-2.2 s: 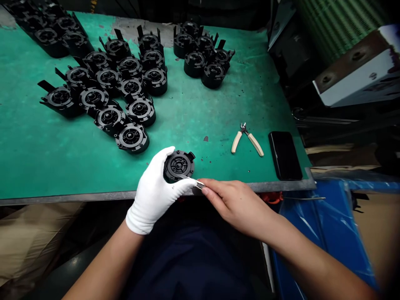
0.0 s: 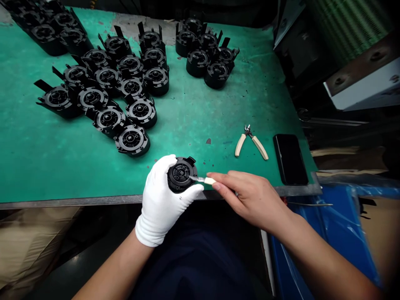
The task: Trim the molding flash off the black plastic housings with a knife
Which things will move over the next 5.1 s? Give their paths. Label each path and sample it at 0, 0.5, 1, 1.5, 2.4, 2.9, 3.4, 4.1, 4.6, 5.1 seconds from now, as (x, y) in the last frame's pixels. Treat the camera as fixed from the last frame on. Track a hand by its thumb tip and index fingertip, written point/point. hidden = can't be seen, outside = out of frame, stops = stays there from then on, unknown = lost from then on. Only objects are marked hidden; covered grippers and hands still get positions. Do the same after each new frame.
trimming knife with cream handle: (209, 181) (215, 180) (205, 178) (206, 171) (208, 173) (206, 194) (201, 191) (208, 175) (202, 169) (198, 169)
left hand: (201, 186)/(178, 160) (200, 186)/(176, 159) (187, 190)/(180, 149) (188, 189)/(181, 150) (185, 186)/(183, 152) (201, 196)/(176, 159) (200, 195)/(176, 159) (194, 187)/(166, 151) (189, 182)/(171, 150) (193, 179)/(171, 153)
right hand: (215, 185)/(206, 176) (222, 185)/(212, 177) (213, 181)/(204, 175) (214, 175)/(206, 167) (215, 178)/(210, 173) (215, 202)/(203, 188) (212, 200)/(199, 187) (217, 179)/(205, 171) (210, 170)/(200, 163) (205, 175)/(199, 165)

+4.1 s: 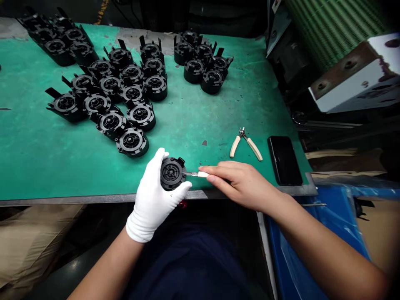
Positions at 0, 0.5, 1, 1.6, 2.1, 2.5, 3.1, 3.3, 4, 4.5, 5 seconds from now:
round black plastic housing: (173, 173) (174, 173) (177, 173) (178, 176) (182, 173) (182, 174) (179, 180) (177, 177) (178, 178) (172, 173) (176, 170)
trimming knife with cream handle: (202, 174) (198, 168) (194, 168) (202, 182) (202, 185) (214, 179) (203, 200) (192, 211) (183, 227) (223, 183) (205, 163)
left hand: (189, 185)/(163, 151) (185, 180)/(168, 150) (189, 178)/(168, 153) (185, 185)/(175, 152) (189, 187)/(185, 151) (189, 188)/(184, 150) (192, 189)/(167, 157) (187, 187)/(167, 159) (192, 188)/(167, 159) (162, 180)/(163, 155) (189, 176)/(167, 150)
right hand: (211, 178)/(200, 170) (204, 170)/(196, 163) (200, 174)/(195, 165) (210, 186)/(201, 180) (210, 188)/(198, 184) (220, 185)/(208, 179) (208, 204)/(195, 205) (194, 209)/(185, 218) (182, 215)/(177, 227) (225, 182)/(213, 177) (214, 168)/(206, 160)

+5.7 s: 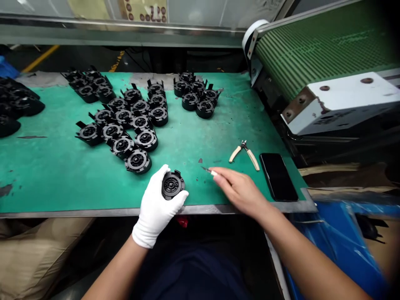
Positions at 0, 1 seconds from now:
round black plastic housing: (173, 185) (172, 213)
trimming knife with cream handle: (213, 173) (185, 223)
left hand: (185, 190)/(166, 166) (170, 216)/(169, 202)
right hand: (215, 178)/(210, 170) (188, 221)/(180, 234)

